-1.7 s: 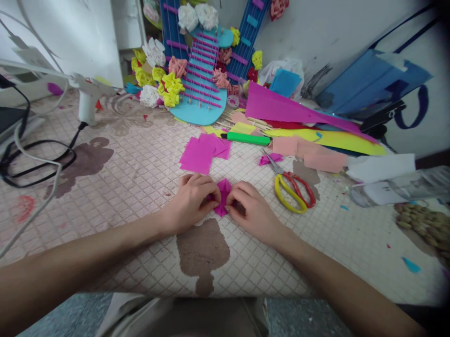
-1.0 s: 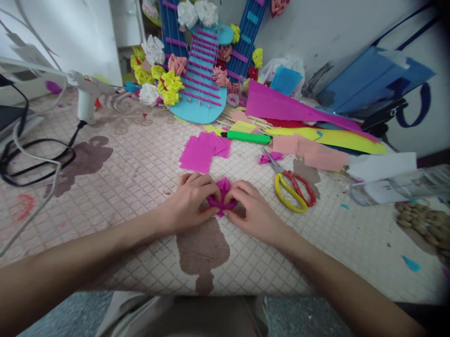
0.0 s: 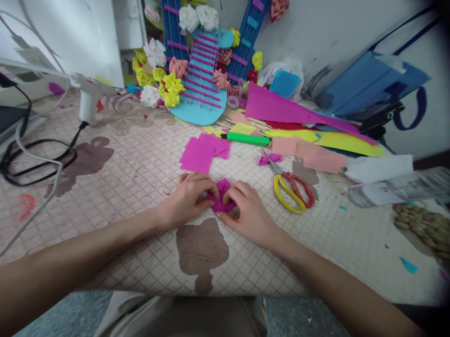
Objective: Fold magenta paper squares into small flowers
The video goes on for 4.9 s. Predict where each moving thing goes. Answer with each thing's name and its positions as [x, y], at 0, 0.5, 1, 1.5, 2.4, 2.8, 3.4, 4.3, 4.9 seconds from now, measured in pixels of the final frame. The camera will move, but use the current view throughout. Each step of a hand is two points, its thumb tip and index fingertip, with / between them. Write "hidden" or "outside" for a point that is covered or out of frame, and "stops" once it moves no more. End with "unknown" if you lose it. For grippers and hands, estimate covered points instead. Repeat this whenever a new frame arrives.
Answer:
left hand: [211, 198]/[215, 199] [218, 207]/[221, 210] [221, 214]/[218, 205] [213, 187]/[216, 189] [212, 188]/[219, 189] [224, 209]/[220, 195] [210, 194]/[215, 197] [208, 201]/[210, 203] [209, 198]/[206, 203]
right hand: [222, 211]/[226, 207] [233, 205]/[227, 207] [242, 201]/[233, 201] [246, 192]/[232, 193] [241, 192]/[227, 198] [242, 191]/[234, 187] [235, 200]/[230, 201] [229, 208]/[224, 210] [231, 204]/[230, 207]

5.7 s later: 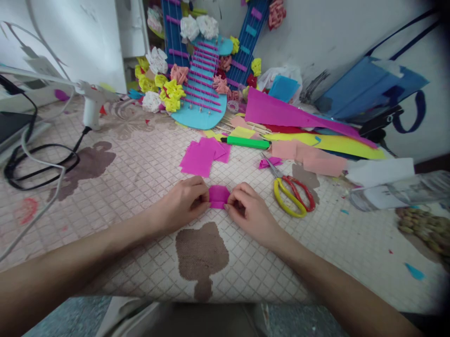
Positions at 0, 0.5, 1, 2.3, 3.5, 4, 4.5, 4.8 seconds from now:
magenta paper square: [219, 197] [218, 197] [219, 197] [217, 197] [220, 200] [224, 196] [224, 192] [222, 187]
left hand: [207, 201]/[205, 206] [206, 200]/[204, 207] [204, 201]/[203, 206] [202, 199]/[208, 197] [208, 190]/[208, 189] [213, 192]/[212, 190] [223, 189]/[217, 186] [206, 187]/[215, 171]
right hand: [230, 206]/[231, 210] [230, 206]/[231, 210] [230, 206]/[231, 210] [231, 206]/[226, 208] [239, 192]/[235, 189] [238, 189]/[238, 186] [223, 206]/[223, 199] [238, 197]/[227, 197]

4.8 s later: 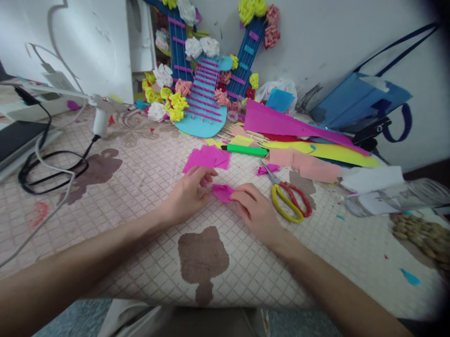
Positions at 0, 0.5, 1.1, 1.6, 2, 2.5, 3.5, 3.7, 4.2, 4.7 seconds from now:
magenta paper square: [223, 193] [225, 200] stops
left hand: [207, 192]/[217, 177] [214, 201]/[213, 203] [212, 205]/[216, 204] [216, 207]/[216, 207] [215, 204]/[214, 207] [214, 203]/[213, 207] [212, 201]/[212, 204] [211, 201]/[212, 204] [217, 202]/[218, 204] [211, 201]/[217, 197]
right hand: [238, 202]/[228, 202] [237, 206]/[232, 201] [237, 209]/[235, 209] [237, 208]/[236, 210] [237, 208]/[237, 211] [237, 205]/[237, 209] [237, 205]/[238, 208] [237, 205]/[238, 208] [234, 205]/[231, 206] [239, 205]/[235, 202]

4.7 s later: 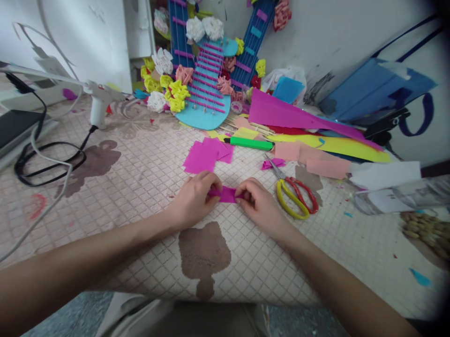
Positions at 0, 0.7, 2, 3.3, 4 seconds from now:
left hand: [213, 196]/[219, 192] [215, 195]/[223, 193] [215, 185]/[216, 188] [227, 190]/[225, 191] [227, 189]/[224, 192]
right hand: [242, 200]/[237, 197] [239, 203]/[228, 196] [239, 189]/[239, 191] [230, 195]/[230, 187] [236, 187]/[232, 192]

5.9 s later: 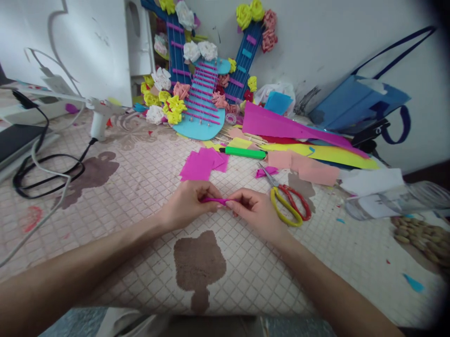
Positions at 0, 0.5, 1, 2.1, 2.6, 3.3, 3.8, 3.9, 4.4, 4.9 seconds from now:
magenta paper square: [218, 200] [223, 200] [224, 201] [262, 171] stops
left hand: [224, 207]/[221, 202] [220, 202]/[220, 200] [217, 199]/[215, 203] [258, 170]/[256, 174] [258, 171]/[256, 172] [242, 191]/[236, 193] [226, 192]/[229, 193] [225, 193]/[229, 194] stops
right hand: [227, 203]/[227, 207] [230, 201]/[230, 203] [232, 201]/[228, 199] [291, 200]/[295, 185] [284, 200]/[287, 189] [236, 187]/[239, 202] [228, 189]/[230, 205] [227, 189]/[229, 206] [228, 190]/[228, 207] [226, 191]/[227, 209]

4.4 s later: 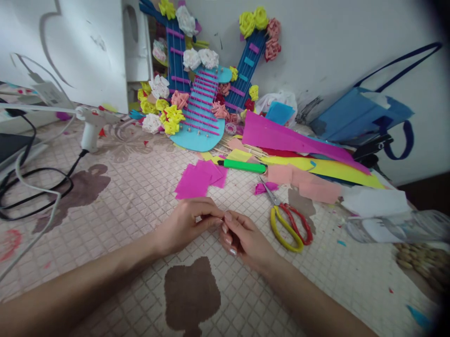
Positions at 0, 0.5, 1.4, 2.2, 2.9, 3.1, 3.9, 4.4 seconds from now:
magenta paper square: [193, 183] [193, 183] [197, 184] [219, 216] [212, 220] stops
left hand: [221, 218]/[227, 221] [221, 220]/[226, 222] [194, 198]/[200, 199] [202, 229]/[206, 229] [204, 239]/[208, 236] [202, 236]/[203, 240] [203, 230]/[205, 232] [208, 225]/[210, 230]
right hand: [225, 213]/[224, 232] [223, 215]/[223, 234] [236, 208]/[228, 217] [229, 235]/[224, 241] [230, 237]/[226, 241] [230, 235]/[226, 239] [224, 232]/[222, 235] [223, 230]/[222, 233]

